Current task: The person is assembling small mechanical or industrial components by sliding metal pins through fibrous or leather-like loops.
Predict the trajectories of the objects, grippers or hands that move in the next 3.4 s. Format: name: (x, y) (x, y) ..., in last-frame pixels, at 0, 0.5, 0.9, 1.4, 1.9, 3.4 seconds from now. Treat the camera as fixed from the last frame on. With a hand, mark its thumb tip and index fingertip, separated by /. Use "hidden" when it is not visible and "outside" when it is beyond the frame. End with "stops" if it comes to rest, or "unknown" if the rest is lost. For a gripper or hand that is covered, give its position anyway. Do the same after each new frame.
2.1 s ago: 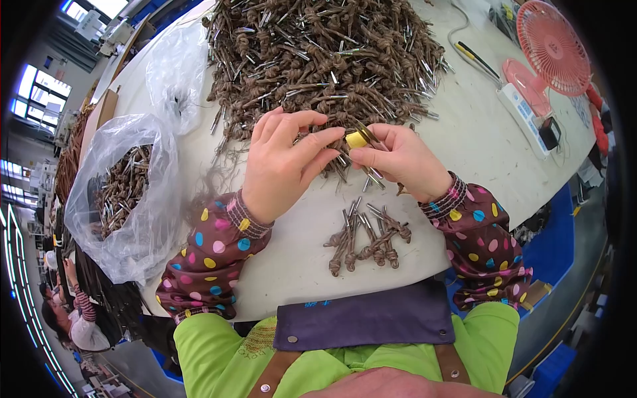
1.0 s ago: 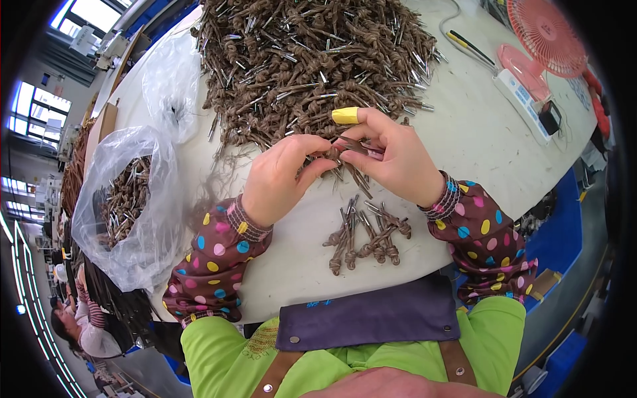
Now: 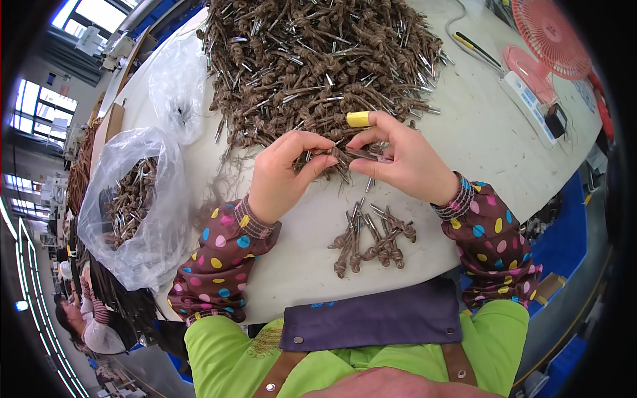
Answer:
small metal thread snips: (366, 154) (358, 158) (356, 154) (351, 161) (367, 157) (377, 143)
knotted brown cord with metal tips: (347, 157) (345, 169) (347, 173) (346, 179) (334, 154) (348, 165)
left hand: (324, 158)/(324, 144) (314, 150)/(321, 145) (327, 154)/(323, 149) (334, 161)/(330, 156) (299, 130)/(299, 130) (335, 175)/(336, 172)
right hand: (357, 159)/(356, 119) (345, 173)/(341, 141) (351, 164)/(359, 141) (351, 172)/(366, 161) (345, 167)/(350, 150) (357, 153)/(349, 130)

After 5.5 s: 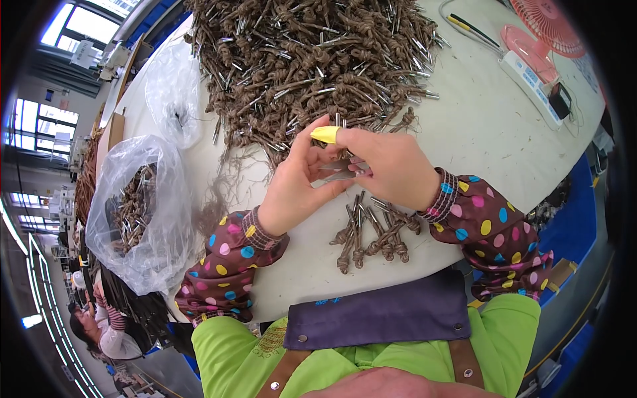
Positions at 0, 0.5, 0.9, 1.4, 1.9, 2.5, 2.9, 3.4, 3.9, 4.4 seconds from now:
small metal thread snips: (356, 167) (393, 108) (366, 143) (377, 123) (373, 129) (370, 124) (382, 133) (362, 158) (362, 161) (372, 128)
left hand: (346, 180)/(324, 119) (349, 189)/(329, 123) (347, 181)/(321, 119) (343, 180)/(327, 126) (339, 174)/(333, 132) (335, 169)/(334, 162) (324, 156)/(325, 156) stops
right hand: (350, 165)/(336, 133) (385, 107)/(384, 81) (344, 156)/(345, 120) (358, 132)/(364, 94) (351, 138)/(351, 104) (351, 138)/(349, 110) (355, 135)/(361, 99) (348, 169)/(361, 155) (348, 171)/(363, 158) (349, 136)/(357, 123)

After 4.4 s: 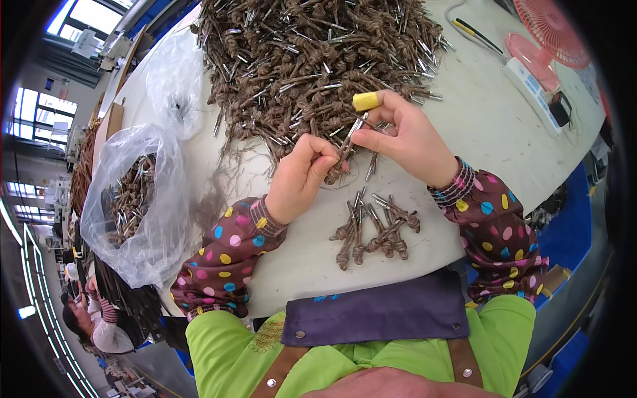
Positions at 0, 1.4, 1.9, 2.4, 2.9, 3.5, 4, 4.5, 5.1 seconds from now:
small metal thread snips: (376, 127) (366, 149) (381, 139) (375, 136) (375, 137) (357, 136) (355, 135) (375, 121) (366, 131)
knotted brown cord with metal tips: (345, 149) (351, 238) stops
knotted brown cord with metal tips: (373, 160) (356, 160) (362, 137) (360, 136) (358, 137) (348, 148) (348, 145) (356, 130) (356, 151)
left hand: (329, 156)/(329, 154) (347, 149)/(346, 132) (324, 133)/(332, 135) (341, 151)/(337, 122) (326, 136)/(328, 130) (330, 139)/(328, 133) (332, 138)/(330, 134) (330, 134)/(316, 104) (320, 131)/(326, 122)
right hand: (354, 133)/(361, 121) (357, 162)/(365, 109) (357, 153)/(364, 110) (360, 146)/(366, 124) (353, 150)/(356, 123) (356, 145)/(374, 129) (359, 144)/(374, 130) (355, 135)/(356, 123) (353, 144)/(352, 148)

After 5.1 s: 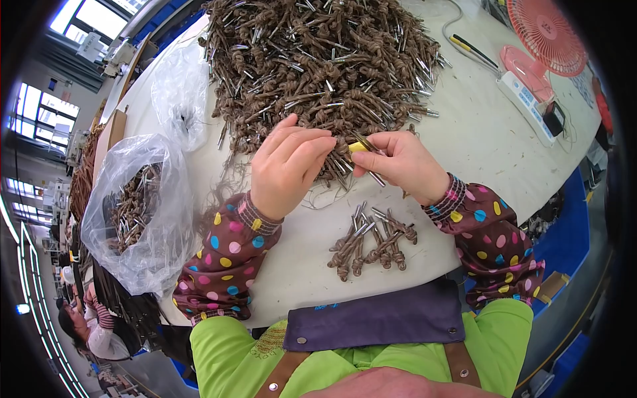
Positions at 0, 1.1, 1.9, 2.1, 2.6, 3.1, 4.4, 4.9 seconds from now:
small metal thread snips: (367, 144) (357, 157) (382, 144) (376, 149) (386, 133) (373, 142) (376, 142) (371, 147)
knotted brown cord with metal tips: (358, 163) (354, 179) (355, 151) (354, 155) (352, 152) (347, 171) (347, 160) (353, 152)
left hand: (324, 145)/(330, 136) (336, 156)/(339, 152) (328, 156)/(347, 130) (336, 163)/(348, 142) (328, 155)/(334, 149) (337, 162)/(341, 167) (336, 159)/(335, 156) (339, 159)/(336, 155)
right hand: (355, 156)/(354, 161) (358, 168)/(371, 154) (365, 152)/(371, 161) (363, 156)/(371, 158) (365, 141)/(365, 144) (357, 153)/(362, 135) (358, 151)/(362, 146) (361, 150)/(371, 139)

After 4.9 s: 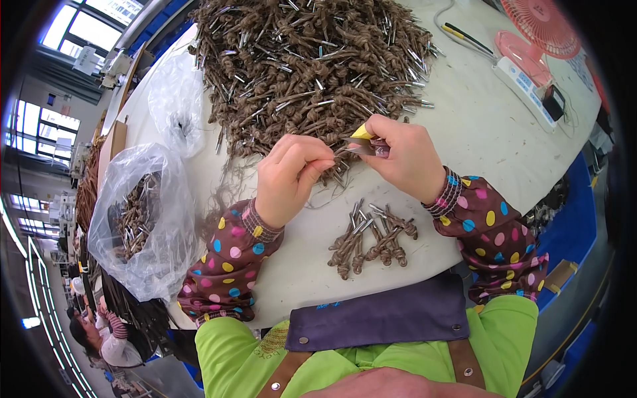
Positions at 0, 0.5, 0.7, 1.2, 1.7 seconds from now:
small metal thread snips: (364, 145) (383, 124) (374, 141) (363, 157) (372, 136)
knotted brown cord with metal tips: (345, 152) (351, 139) (349, 152) (333, 162) (344, 136)
left hand: (332, 160)/(328, 156) (296, 135)/(300, 129) (328, 159)/(331, 146) (334, 169)/(339, 150) (333, 160)/(338, 145)
right hand: (355, 149)/(364, 137) (365, 140)/(367, 127) (362, 154)/(363, 138) (359, 159)/(353, 133) (355, 147)/(351, 117)

